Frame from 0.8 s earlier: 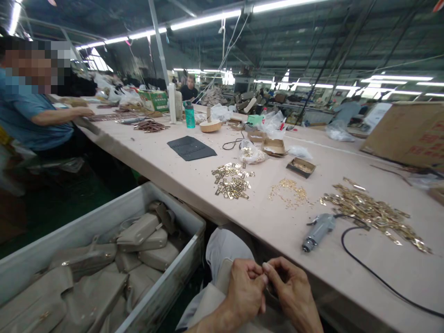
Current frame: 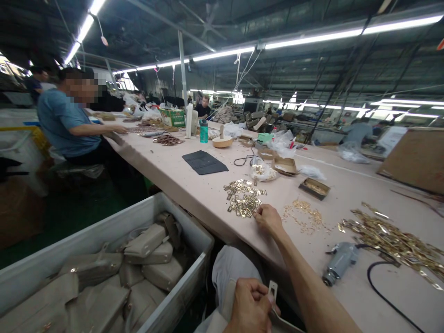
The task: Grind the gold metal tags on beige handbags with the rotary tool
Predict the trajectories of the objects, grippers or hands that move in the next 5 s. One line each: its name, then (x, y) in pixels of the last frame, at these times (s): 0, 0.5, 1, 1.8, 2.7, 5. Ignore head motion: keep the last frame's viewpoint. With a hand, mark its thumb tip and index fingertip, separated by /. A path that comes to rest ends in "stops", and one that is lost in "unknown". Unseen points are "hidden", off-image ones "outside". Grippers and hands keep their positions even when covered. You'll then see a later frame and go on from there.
beige handbag: (250, 320) outside outside outside outside hidden
gold metal tag: (255, 214) (291, 242) (288, 297) (287, 303) (289, 309) hidden
left hand: (275, 294)/(262, 292) (284, 295)/(280, 305) (293, 305)/(297, 315) (292, 309)/(300, 318) (292, 312)/(301, 317) unknown
right hand: (257, 215)/(257, 217) (294, 243)/(293, 241) (295, 295)/(293, 285) (292, 294)/(288, 292) (292, 300)/(288, 294) (339, 255)/(355, 264)

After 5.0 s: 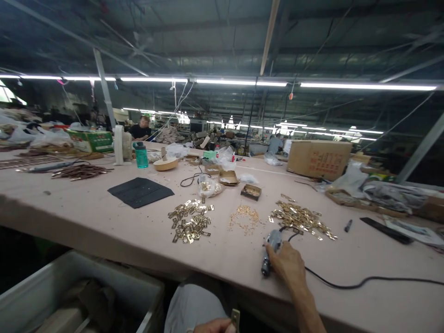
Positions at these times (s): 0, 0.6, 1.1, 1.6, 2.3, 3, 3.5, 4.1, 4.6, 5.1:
gold metal tag: hidden (236, 317) (236, 314) (236, 306) (237, 307) (235, 307) stops
gray corded rotary tool: (272, 250) (289, 247) (291, 232) (288, 233) (286, 233) (289, 235) (289, 236) (288, 243) (272, 274) (267, 278)
right hand: (269, 243)/(280, 246) (288, 245)/(287, 240) (286, 217)/(290, 222) (286, 219)/(287, 226) (283, 219)/(286, 225) (286, 224)/(290, 228) (286, 223)/(290, 228) (283, 231)/(288, 233) (262, 263)/(271, 266) (255, 268)/(262, 270)

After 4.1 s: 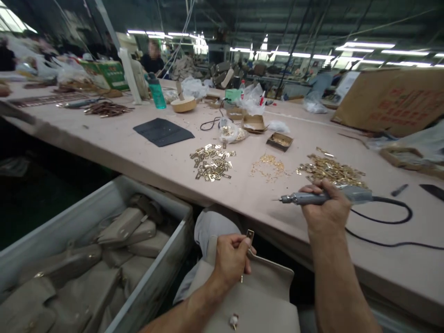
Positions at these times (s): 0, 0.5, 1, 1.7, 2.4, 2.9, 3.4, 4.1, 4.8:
beige handbag: (253, 301) (254, 306) (253, 308) (250, 309) (252, 312) (256, 293) (261, 267) stops
gray corded rotary tool: (326, 196) (315, 225) (308, 228) (295, 224) (336, 208) (334, 189) (323, 186) (315, 183) (315, 184)
left hand: (251, 238)/(255, 251) (252, 239)/(256, 253) (251, 239)/(256, 254) (254, 239)/(256, 256) (255, 247)/(255, 247) (254, 242)/(255, 246) (251, 236)/(251, 245) stops
right hand: (320, 184)/(325, 186) (293, 211)/(302, 215) (282, 214)/(291, 217) (261, 219)/(270, 224) (323, 201)/(328, 200) (324, 177)/(330, 178) unknown

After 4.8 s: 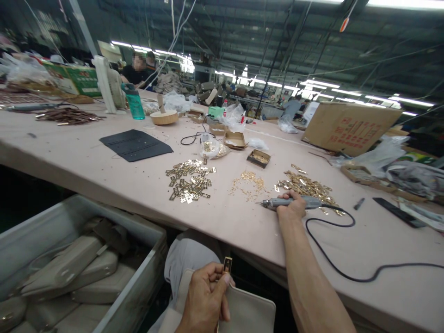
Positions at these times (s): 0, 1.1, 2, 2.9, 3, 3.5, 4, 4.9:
beige handbag: (243, 313) (241, 319) (239, 322) outside outside outside outside outside
gray corded rotary tool: (293, 203) (295, 205) (296, 207) (280, 260) (281, 261) (280, 260) (285, 260) (285, 271)
left hand: (231, 270)/(231, 280) (232, 272)/(231, 282) (231, 269)/(233, 279) (229, 280)/(237, 285) (230, 281)/(237, 285) (233, 280)/(238, 286) (231, 279)/(235, 290) (231, 282)/(234, 288)
right hand: (292, 190)/(295, 196) (294, 191)/(299, 199) (293, 194)/(299, 198) (273, 251)/(278, 250) (272, 251)/(278, 251) (272, 251)/(278, 251) (280, 252)/(285, 250) (273, 259)/(277, 262)

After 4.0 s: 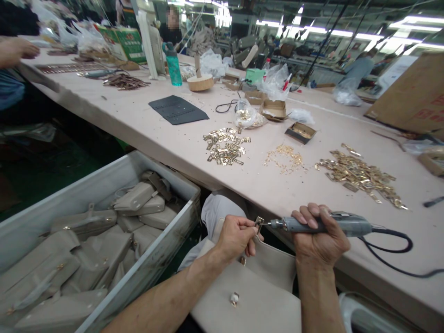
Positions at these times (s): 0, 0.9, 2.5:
gray corded rotary tool: (323, 224) (324, 230) (311, 219)
right hand: (320, 216)/(324, 217) (313, 218)/(316, 223) (277, 211)/(285, 215)

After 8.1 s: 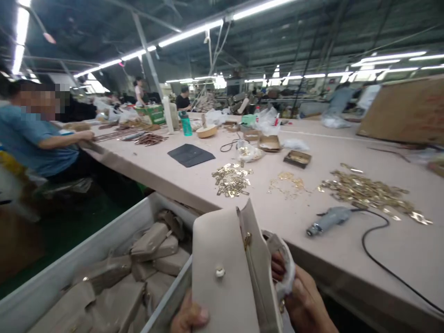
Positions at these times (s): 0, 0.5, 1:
beige handbag: (230, 273) outside outside
left hand: (203, 312)/(215, 284) (214, 306)/(217, 271) (293, 286)/(286, 293)
right hand: (289, 276)/(267, 253) (300, 289)/(291, 291) (285, 284)/(282, 294)

